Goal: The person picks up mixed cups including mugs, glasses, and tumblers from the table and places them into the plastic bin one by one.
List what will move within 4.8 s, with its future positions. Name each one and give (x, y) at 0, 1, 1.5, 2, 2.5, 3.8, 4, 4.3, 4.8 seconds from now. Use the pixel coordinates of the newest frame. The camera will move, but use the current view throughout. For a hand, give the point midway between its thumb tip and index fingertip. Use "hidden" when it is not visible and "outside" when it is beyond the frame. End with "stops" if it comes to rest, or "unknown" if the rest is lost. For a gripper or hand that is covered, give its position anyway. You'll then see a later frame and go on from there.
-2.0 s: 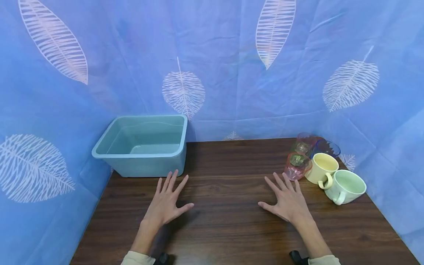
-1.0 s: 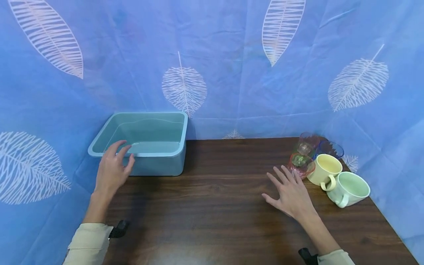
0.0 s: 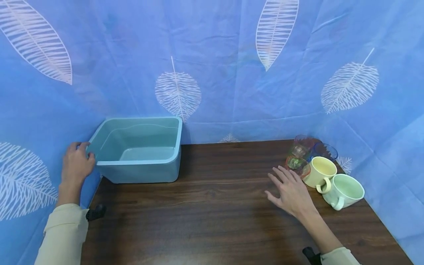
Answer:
light blue plastic bin: (136, 150) (136, 150) (137, 153) (138, 154) (141, 156) (149, 159) (152, 160) (153, 160) (159, 162)
left hand: (94, 148) (92, 148) (93, 143) (97, 145) (101, 144) (107, 143) (110, 143) (112, 145) (118, 146)
right hand: (273, 184) (280, 183) (281, 183) (281, 183) (279, 183) (280, 186) (282, 186) stops

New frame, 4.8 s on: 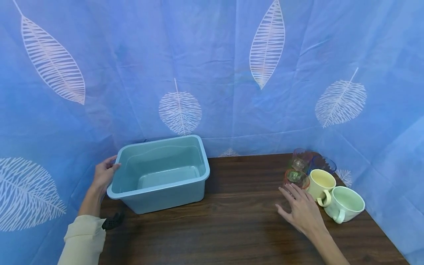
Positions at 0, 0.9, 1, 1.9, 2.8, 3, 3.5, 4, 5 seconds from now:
light blue plastic bin: (161, 174) (169, 179) (169, 179) (174, 182) (177, 184) (180, 186) (182, 188) (191, 190) (201, 192)
left hand: (123, 160) (131, 161) (131, 161) (139, 162) (140, 165) (143, 165) (144, 166) (151, 168) (161, 171)
right hand: (283, 196) (285, 194) (285, 193) (287, 190) (288, 188) (288, 188) (289, 187) (290, 187) (293, 190)

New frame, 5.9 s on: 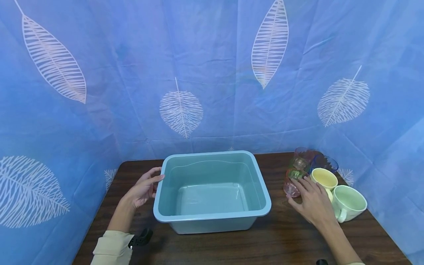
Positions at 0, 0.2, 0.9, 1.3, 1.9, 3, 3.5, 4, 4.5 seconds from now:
light blue plastic bin: (211, 192) (211, 193) (212, 192) (215, 194) (221, 197) (227, 198) stops
left hand: (170, 172) (170, 172) (170, 172) (173, 173) (178, 175) (182, 177) stops
right hand: (296, 189) (296, 190) (297, 187) (296, 186) (300, 184) (311, 184) (316, 184) (322, 187) (321, 188)

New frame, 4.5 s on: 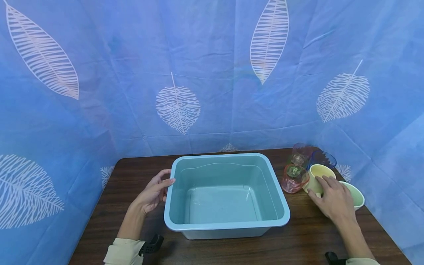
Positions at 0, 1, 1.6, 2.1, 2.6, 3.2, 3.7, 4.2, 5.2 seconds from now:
right hand: (319, 184) (325, 182) (334, 186) (335, 190) (333, 192) (332, 194) (330, 195) (328, 194) (323, 192)

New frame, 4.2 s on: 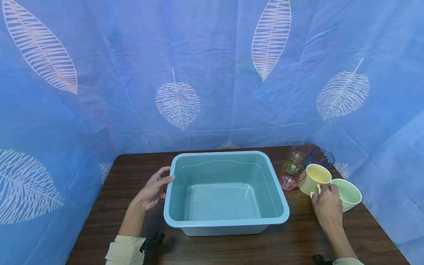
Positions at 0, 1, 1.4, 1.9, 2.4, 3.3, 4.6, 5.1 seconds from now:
yellow mug: (315, 180) (315, 180) (314, 180) (315, 180) (314, 180) (318, 179) (321, 176) (323, 174)
right hand: (326, 191) (322, 189) (324, 188) (329, 186) (330, 186) (336, 185) (339, 180) (341, 179)

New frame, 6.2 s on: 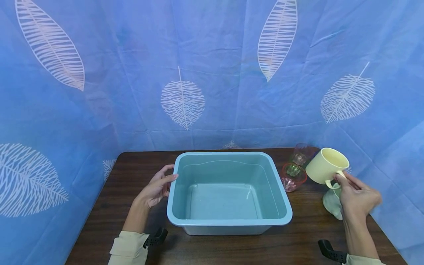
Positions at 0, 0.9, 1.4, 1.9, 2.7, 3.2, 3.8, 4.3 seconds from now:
yellow mug: (327, 166) (329, 163) (324, 159) (316, 155) (309, 153) (304, 153) (298, 154) (294, 155)
right hand: (346, 170) (351, 167) (347, 165) (341, 161) (335, 159) (330, 159) (325, 159) (321, 159)

